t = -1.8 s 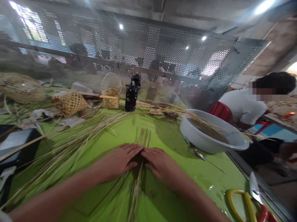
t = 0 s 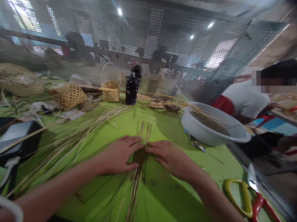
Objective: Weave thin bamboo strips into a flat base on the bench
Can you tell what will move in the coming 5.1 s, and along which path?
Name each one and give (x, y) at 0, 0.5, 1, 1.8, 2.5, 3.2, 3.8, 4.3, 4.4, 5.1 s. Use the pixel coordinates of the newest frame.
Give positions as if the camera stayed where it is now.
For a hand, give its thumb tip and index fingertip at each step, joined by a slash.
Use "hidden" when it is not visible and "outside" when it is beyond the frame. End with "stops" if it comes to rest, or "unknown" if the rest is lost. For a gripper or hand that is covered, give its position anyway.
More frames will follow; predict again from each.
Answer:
right hand: (156, 155)/(143, 151) (156, 156)/(142, 150) (158, 156)/(144, 151) (162, 155)/(146, 147) (159, 154)/(146, 147) (158, 154)/(147, 147) (158, 154)/(144, 147) (153, 153)/(146, 146) (151, 151)/(146, 142) (149, 151)/(145, 141)

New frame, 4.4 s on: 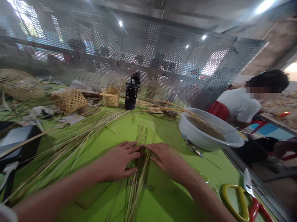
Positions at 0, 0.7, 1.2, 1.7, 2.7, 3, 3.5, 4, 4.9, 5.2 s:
left hand: (137, 171)/(144, 155) (137, 170)/(144, 154) (138, 170)/(144, 151) (138, 162)/(142, 145) (136, 160)/(139, 147) (135, 160)/(139, 146) (135, 160)/(137, 149) (136, 162)/(139, 149) (137, 164)/(139, 149) (137, 164)/(139, 149)
right hand: (150, 156)/(145, 147) (148, 156)/(144, 145) (148, 157)/(144, 145) (147, 156)/(145, 144) (140, 155)/(140, 142) (140, 155)/(139, 142) (139, 156)/(140, 142) (139, 155)/(139, 142) (142, 154)/(139, 143) (141, 155)/(139, 143)

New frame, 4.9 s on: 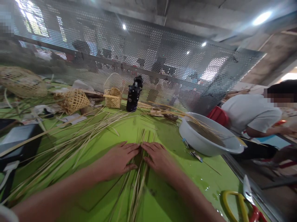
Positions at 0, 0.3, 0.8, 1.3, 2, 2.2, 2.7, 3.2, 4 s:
left hand: (139, 167)/(141, 151) (139, 167)/(141, 151) (140, 168)/(144, 151) (140, 171)/(145, 155) (141, 173)/(145, 155) (140, 173)/(146, 155) (141, 173)/(145, 155) (140, 174)/(145, 155) (141, 174)/(144, 150)
right hand: (143, 157)/(140, 145) (143, 157)/(141, 145) (158, 153)/(153, 145) (154, 160)/(146, 151) (154, 160)/(147, 150) (156, 162)/(149, 151) (154, 164)/(147, 150) (154, 164)/(147, 150) (150, 161)/(146, 147)

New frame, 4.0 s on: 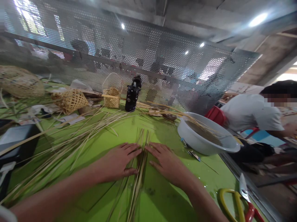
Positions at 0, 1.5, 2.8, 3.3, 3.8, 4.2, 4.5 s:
right hand: (149, 160)/(145, 147) (142, 164)/(141, 148) (145, 159)/(143, 146) stops

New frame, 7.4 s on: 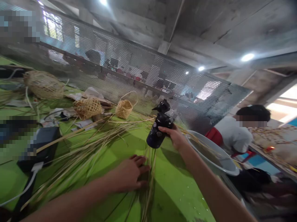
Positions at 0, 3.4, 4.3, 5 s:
black water bottle: (159, 130) (157, 137) stops
left hand: (148, 186)/(151, 167) (149, 193)/(161, 173) (151, 193)/(161, 172) (149, 192)/(157, 172)

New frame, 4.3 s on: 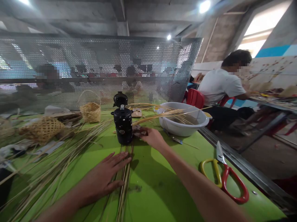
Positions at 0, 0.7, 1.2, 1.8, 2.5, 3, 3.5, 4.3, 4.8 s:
few long bamboo strips: hidden hidden hidden hidden (50, 170) (40, 167) (33, 173) (45, 190) (40, 194)
short pale bamboo scrap: hidden hidden hidden hidden hidden hidden hidden (64, 164) (90, 178)
right hand: (142, 137)/(139, 133) (147, 121)/(143, 118) (144, 110)/(144, 111) (148, 128)/(146, 125) (150, 145)/(148, 142) (149, 145)/(147, 142) (146, 146)/(144, 143) (78, 146)/(86, 148) (101, 198)/(111, 188)

